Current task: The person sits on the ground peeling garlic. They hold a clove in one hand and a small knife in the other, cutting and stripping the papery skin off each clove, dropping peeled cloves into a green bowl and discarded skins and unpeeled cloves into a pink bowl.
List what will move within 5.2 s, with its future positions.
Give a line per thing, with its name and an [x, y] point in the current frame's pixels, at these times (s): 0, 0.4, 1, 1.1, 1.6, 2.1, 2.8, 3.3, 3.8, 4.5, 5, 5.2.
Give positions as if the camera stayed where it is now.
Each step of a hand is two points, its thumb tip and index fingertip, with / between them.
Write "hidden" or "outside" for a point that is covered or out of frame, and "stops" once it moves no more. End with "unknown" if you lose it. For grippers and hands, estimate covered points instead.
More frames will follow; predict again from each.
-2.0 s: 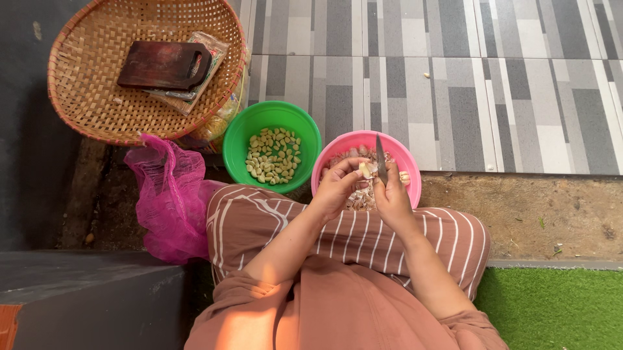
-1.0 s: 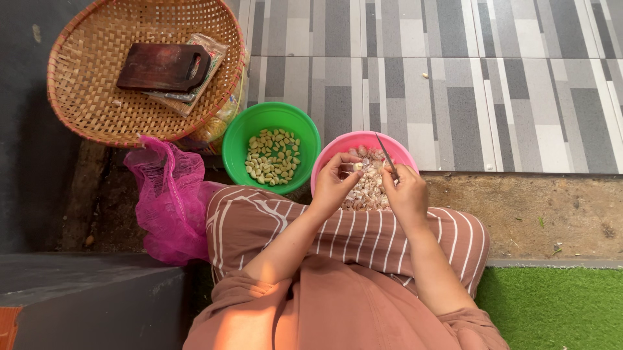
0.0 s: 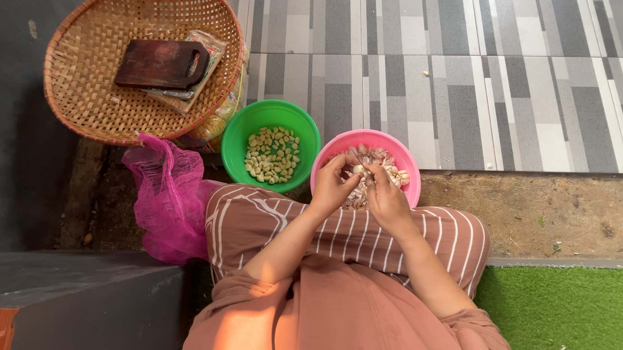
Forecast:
small knife with a brown handle: [368, 175] [370, 176] [389, 157] [387, 159] [378, 161] [369, 175] [389, 157] [365, 172] [377, 158] [393, 171] [392, 181] [392, 183]
garlic clove: [358, 170] [360, 170] [351, 160] [351, 159] [355, 168] [357, 172] [354, 163] [354, 166] [358, 171] hidden hidden hidden
left hand: [360, 174]/[358, 164] [363, 175]/[360, 166] [349, 162]/[352, 153] [353, 164]/[354, 152] [364, 175]/[356, 165] [362, 178]/[354, 168] [348, 160]/[356, 159] [349, 163]/[353, 165] [352, 166]/[360, 168] [331, 154]/[327, 150] [336, 192]/[337, 164] [339, 194]/[333, 169]
right hand: [369, 182]/[368, 164] [370, 181]/[371, 165] [390, 171]/[390, 158] [389, 171]/[389, 160] [377, 175]/[379, 166] [367, 183]/[368, 167] [387, 171]/[390, 162] [367, 182]/[366, 165] [384, 171]/[383, 157] [381, 168]/[386, 171] [382, 183]/[385, 176] [381, 186]/[383, 176]

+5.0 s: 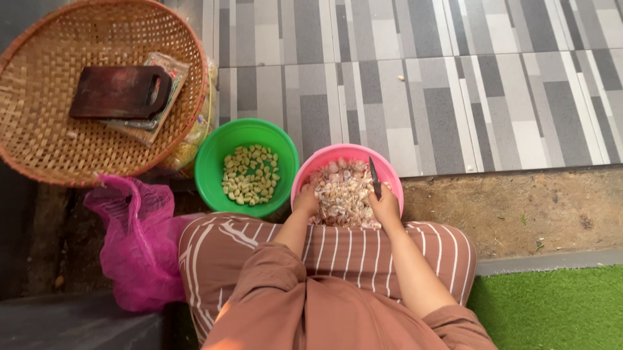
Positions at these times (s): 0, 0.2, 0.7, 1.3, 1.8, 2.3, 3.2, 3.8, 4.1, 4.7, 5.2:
small knife with a brown handle: [375, 181] [374, 183] [373, 186] [371, 184] [366, 174] [363, 169] [363, 174] [367, 176] [370, 174] [364, 168] [359, 166]
left hand: [320, 195]/[319, 167] [324, 197]/[315, 172] [328, 206]/[314, 177] [333, 207]/[327, 190] [343, 182]/[338, 165] [342, 178]/[332, 161] [336, 179]/[333, 163] [329, 167]/[337, 167] [307, 152]/[323, 155] [341, 172]/[338, 163] [344, 174]/[338, 167]
right hand: [365, 184]/[368, 176] [364, 186]/[365, 176] [362, 190]/[363, 180] [360, 189]/[361, 180] [349, 176]/[351, 166] [342, 174]/[345, 158] [341, 179]/[340, 162] [351, 175]/[345, 167] [354, 165]/[350, 158] [345, 170]/[345, 156] [345, 169]/[346, 163]

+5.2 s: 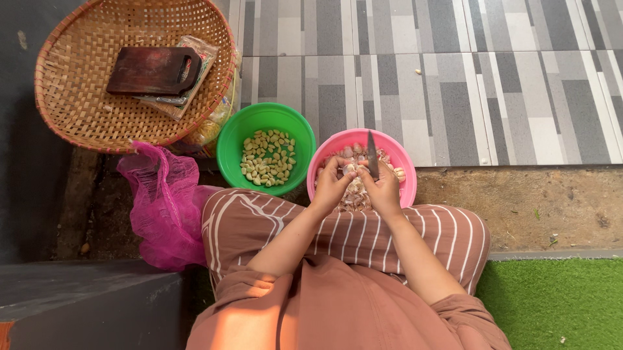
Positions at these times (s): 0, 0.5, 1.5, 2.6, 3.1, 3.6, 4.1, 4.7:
small knife with a brown handle: [373, 163] [389, 163] [359, 167] [363, 163] [375, 161] [368, 173] stops
left hand: [357, 171]/[351, 164] [342, 155]/[350, 151] [349, 157]/[350, 159] [351, 172]/[349, 158] [343, 165]/[346, 161] [347, 168]/[348, 165] [349, 171]/[352, 166] [351, 172]/[357, 163]
right hand: [359, 166]/[359, 160] [375, 158]/[371, 153] [357, 177]/[356, 160] [359, 177]/[361, 172] [371, 170]/[371, 166] [360, 177]/[361, 160] [359, 180]/[361, 169] [362, 179]/[365, 167]

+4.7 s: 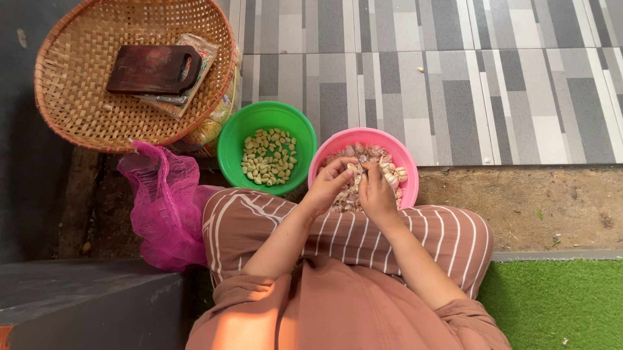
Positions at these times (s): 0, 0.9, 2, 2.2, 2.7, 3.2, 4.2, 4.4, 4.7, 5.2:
small knife with a brown handle: [365, 173] [359, 174] [377, 162] [369, 173] [364, 173] [367, 172] [366, 173] [368, 165] stops
left hand: [352, 170]/[358, 162] [356, 177]/[348, 169] [348, 167]/[345, 161] [352, 172]/[346, 162] [356, 175]/[348, 167] [356, 173]/[349, 163] [355, 177]/[352, 170] [355, 175]/[348, 167] [358, 177]/[347, 171] [357, 175]/[350, 167]

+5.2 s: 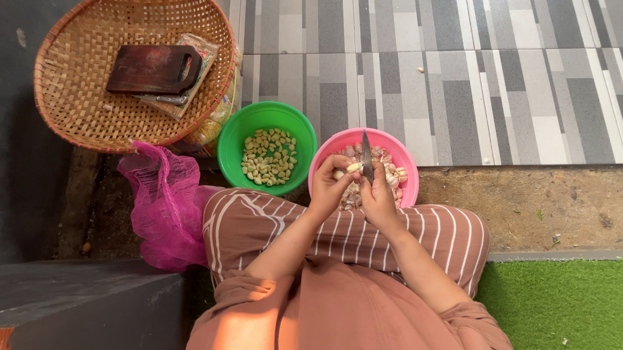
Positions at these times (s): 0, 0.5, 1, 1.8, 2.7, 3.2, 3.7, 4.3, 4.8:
small knife with a brown handle: [367, 163] [366, 163] [365, 165] [368, 162] [361, 166] [366, 167] [377, 160] [403, 151] [361, 170]
right hand: [362, 177]/[363, 167] [361, 176]/[364, 168] [362, 179]/[362, 166] [364, 175]/[365, 161] [362, 178]/[365, 165] [366, 177]/[369, 166] [376, 173]/[379, 162] [394, 165]/[395, 157] [365, 180]/[366, 164]

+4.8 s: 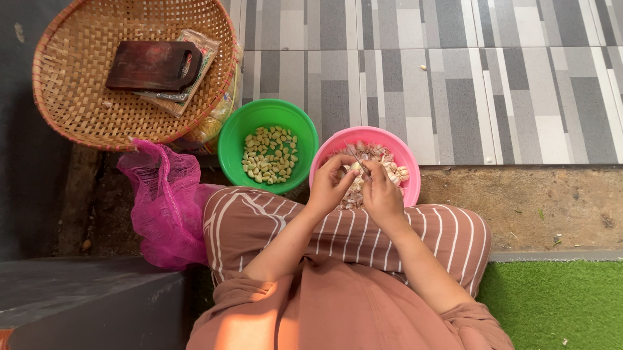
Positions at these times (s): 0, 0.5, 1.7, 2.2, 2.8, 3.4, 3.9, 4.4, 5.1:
small knife with a brown handle: [363, 168] [386, 156] [375, 164] [368, 167] [387, 159] [396, 158] [385, 159] [382, 156] [376, 154]
garlic clove: [356, 168] [345, 158] [355, 169] [354, 168] [352, 167] hidden hidden hidden hidden
unpeeled garlic clove: hidden hidden hidden hidden hidden [294, 163] [340, 154] [361, 162] [348, 137]
left hand: [357, 173]/[355, 163] [341, 158]/[348, 155] [350, 170]/[361, 165] [354, 171]/[363, 169] [356, 169]/[360, 160] [293, 144]/[292, 132] [340, 159]/[337, 146] [362, 169]/[365, 157] [346, 137]/[352, 128]
right hand: [367, 179]/[367, 162] [382, 169]/[382, 159] [360, 176]/[366, 164] [361, 178]/[364, 168] [378, 168]/[379, 162] [387, 166]/[391, 169] [378, 167]/[377, 158] [365, 162]/[367, 156] [365, 159]/[368, 157]

